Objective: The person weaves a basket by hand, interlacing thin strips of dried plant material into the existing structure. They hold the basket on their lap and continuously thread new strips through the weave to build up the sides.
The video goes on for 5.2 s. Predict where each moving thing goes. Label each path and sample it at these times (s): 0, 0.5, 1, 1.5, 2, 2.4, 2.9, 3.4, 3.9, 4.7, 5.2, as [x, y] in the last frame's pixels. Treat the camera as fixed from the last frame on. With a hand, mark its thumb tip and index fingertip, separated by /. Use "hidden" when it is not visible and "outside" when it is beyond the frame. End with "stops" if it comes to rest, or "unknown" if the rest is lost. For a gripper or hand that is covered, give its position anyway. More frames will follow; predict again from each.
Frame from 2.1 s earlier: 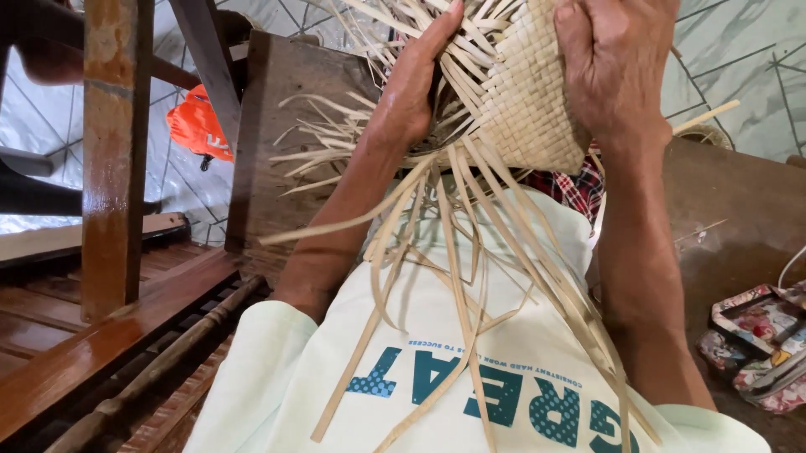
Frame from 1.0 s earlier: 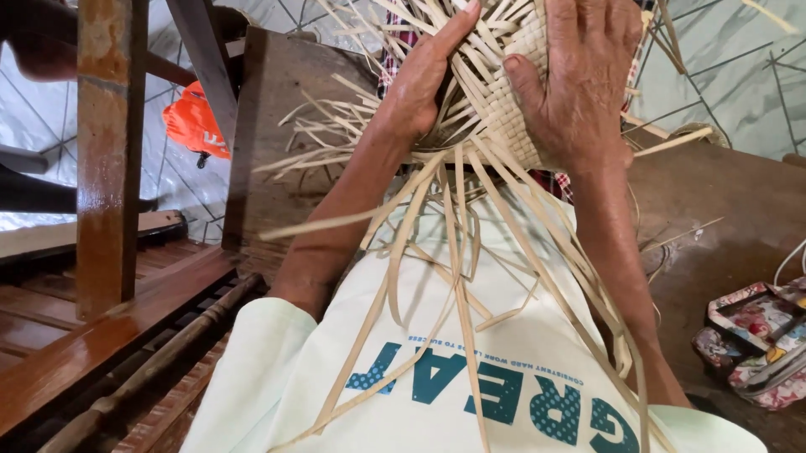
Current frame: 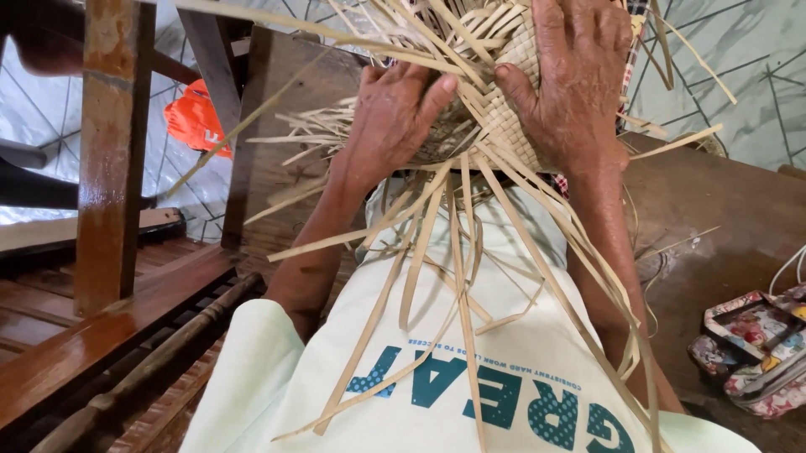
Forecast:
partly woven straw basket: [509, 86] [522, 74] [528, 71] [528, 69] [529, 71] [523, 81] [521, 82] [522, 81] [521, 78] [513, 77] [514, 81]
left hand: [452, 90]/[434, 99] [436, 52]/[449, 32] [424, 51]/[421, 12] [421, 62]/[420, 26] [424, 126]/[434, 114] [441, 141]/[454, 122] [447, 129]/[452, 129] [445, 129]/[451, 132] [451, 123]/[448, 128] [449, 128]/[445, 131] [453, 132]/[447, 142]
right hand: [491, 59]/outside [565, 72]/outside [553, 107]/[586, 26] [560, 120]/[584, 43] [561, 131]/[592, 70] [548, 131]/[583, 74] [546, 130]/[576, 78] [542, 128]/[571, 80] [529, 132]/[571, 74] [448, 148]/[452, 138] [457, 156]/[457, 154]

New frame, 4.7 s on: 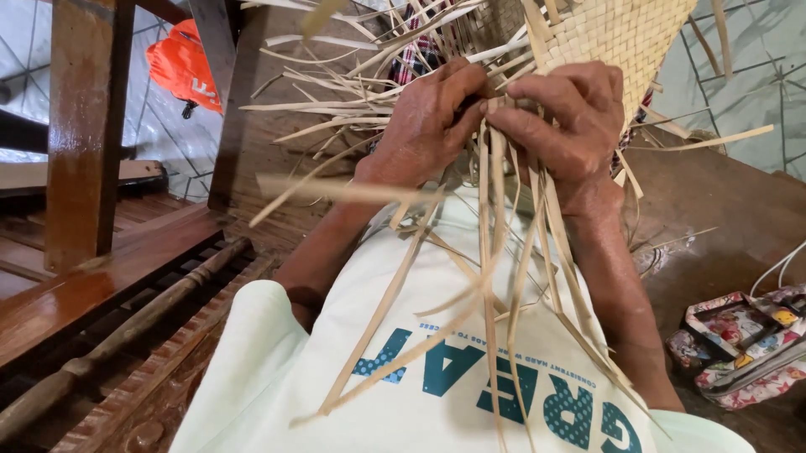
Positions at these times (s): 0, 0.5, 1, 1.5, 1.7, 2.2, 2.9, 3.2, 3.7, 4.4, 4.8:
partly woven straw basket: [573, 44] [571, 49] [580, 32] [576, 52] [575, 51] [577, 47] [582, 45] [581, 29] [573, 58] [566, 62] [565, 59]
left hand: [487, 97]/[481, 101] [490, 103]/[481, 114] [494, 98]/[487, 102] [495, 91]/[495, 100] [495, 90]/[495, 86] [502, 89]/[500, 85] [510, 86]/[507, 103] [496, 79]/[508, 94] [523, 76]/[517, 84] [519, 63]/[511, 72] [512, 54]/[513, 55]
right hand: [485, 121]/[493, 110] [491, 131]/[494, 129] [480, 100]/[494, 74] [500, 115]/[507, 115] [505, 116]/[510, 117] [498, 106]/[526, 99] [524, 104]/[532, 103] [499, 71]/[522, 63] [505, 140]/[526, 139] [499, 247]/[476, 226] [597, 184]/[589, 172]

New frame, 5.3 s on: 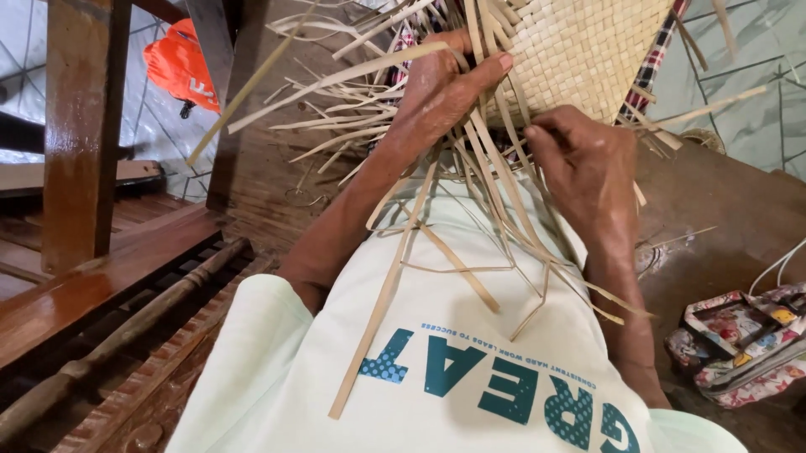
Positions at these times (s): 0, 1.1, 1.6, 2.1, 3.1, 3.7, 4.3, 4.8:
partly woven straw basket: [562, 57] [562, 58] [558, 56] [550, 54] [546, 46] [560, 47] [558, 46] [557, 55]
left hand: [512, 59]/[514, 59] [517, 59]/[501, 79] [512, 58]/[477, 74] [498, 48]/[472, 79] [488, 38]/[497, 16] [506, 40]/[513, 30] [495, 43]/[506, 46] [498, 83]/[493, 71]
right hand: [539, 117]/[536, 130] [544, 143]/[526, 150] [628, 191]/[634, 188] [715, 106]/[719, 98] [586, 231]/[563, 202] [422, 248]/[388, 191] [569, 207]/[561, 182] [756, 170]/[761, 143]

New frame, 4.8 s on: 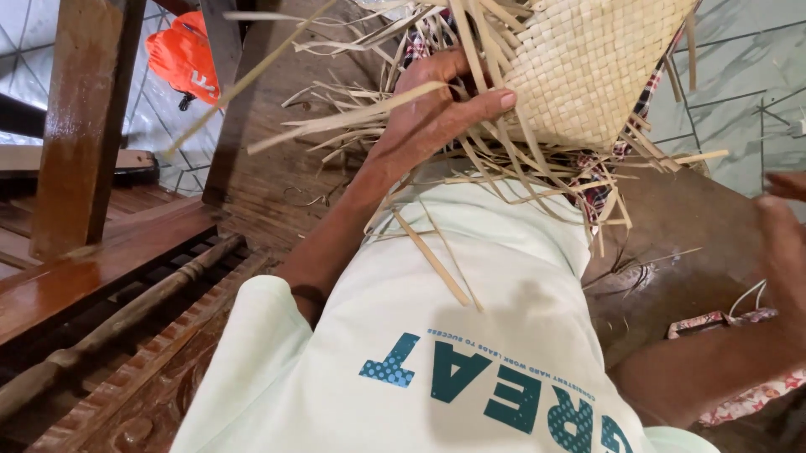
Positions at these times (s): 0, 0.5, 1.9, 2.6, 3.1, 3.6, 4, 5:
partly woven straw basket: [573, 73] [564, 67] [566, 74] [563, 65] [574, 56] [575, 69] [572, 57] [554, 75]
left hand: [517, 96]/[510, 84] [517, 99]/[484, 38] [512, 100]/[506, 83] [515, 91]/[513, 85] [511, 71]/[482, 76] [506, 76]/[479, 75] [510, 89]/[494, 41] [453, 114]/[455, 118]
right hand: [748, 193]/[753, 168] [553, 101]/[561, 88] [759, 3]/[709, 12] [590, 61]/[585, 40] [522, 55]/[529, 72] [419, 149]/[407, 142] [508, 105]/[497, 89] [544, 103]/[578, 38]

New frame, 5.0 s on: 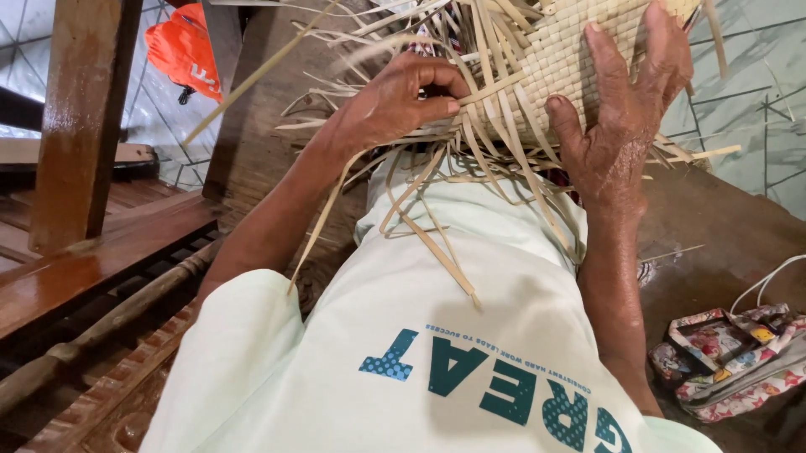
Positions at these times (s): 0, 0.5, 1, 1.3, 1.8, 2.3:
left hand: [457, 108]/[458, 113] [460, 100]/[455, 117] [478, 111]/[470, 128] [476, 115]/[466, 134] [479, 121]/[471, 132] [473, 122]/[473, 130]
right hand: [550, 98]/[586, 31] [549, 101]/[585, 33] [550, 107]/[582, 42] [550, 111]/[578, 47] [511, 113]/[512, 101] [451, 90]/[460, 95]

